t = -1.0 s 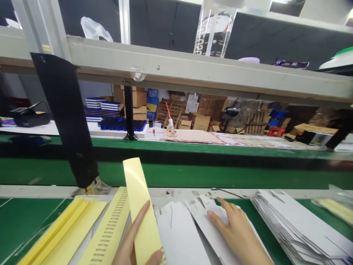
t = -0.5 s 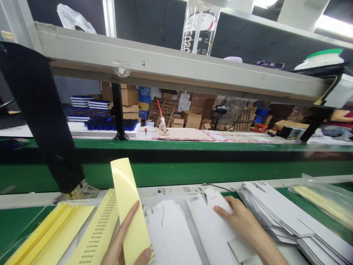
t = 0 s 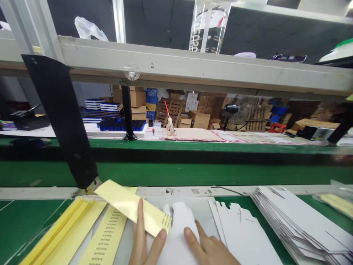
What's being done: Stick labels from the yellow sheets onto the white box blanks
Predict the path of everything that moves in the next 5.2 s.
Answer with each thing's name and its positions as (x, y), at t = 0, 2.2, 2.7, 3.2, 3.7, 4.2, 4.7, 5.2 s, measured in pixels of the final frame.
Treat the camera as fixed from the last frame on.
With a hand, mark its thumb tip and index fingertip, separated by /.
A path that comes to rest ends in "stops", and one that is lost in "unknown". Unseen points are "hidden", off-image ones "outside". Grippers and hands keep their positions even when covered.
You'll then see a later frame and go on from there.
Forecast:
yellow label backing sheet: (133, 208) (118, 202) (123, 206) (123, 205) (124, 206) (131, 209) (137, 213) (136, 212)
small clear printed label: hidden (187, 211) (183, 216) stops
left hand: (156, 220)/(141, 203) (166, 237)/(145, 198) (166, 247)/(146, 202) (167, 246)/(146, 202) (165, 241)/(148, 203) unknown
right hand: (186, 238)/(188, 224) (195, 207)/(196, 218) (190, 209)/(192, 223) stops

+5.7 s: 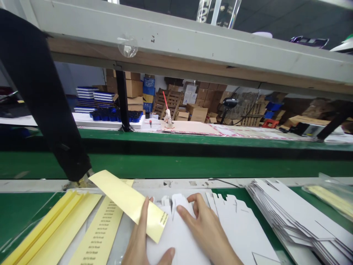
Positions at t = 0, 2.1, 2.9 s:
yellow label backing sheet: (129, 203) (107, 207) (125, 205)
white box blank: (178, 234) (245, 229) (245, 229)
right hand: (186, 203)/(191, 201) (195, 205)/(197, 217) (190, 204)/(191, 217)

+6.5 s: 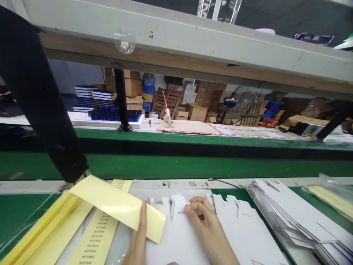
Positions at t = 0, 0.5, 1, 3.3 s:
left hand: (164, 231)/(147, 197) (162, 218)/(150, 195) (170, 253)/(144, 200) unknown
right hand: (188, 204)/(188, 216) (189, 204)/(190, 216) (189, 207)/(192, 210) (188, 222)/(190, 208)

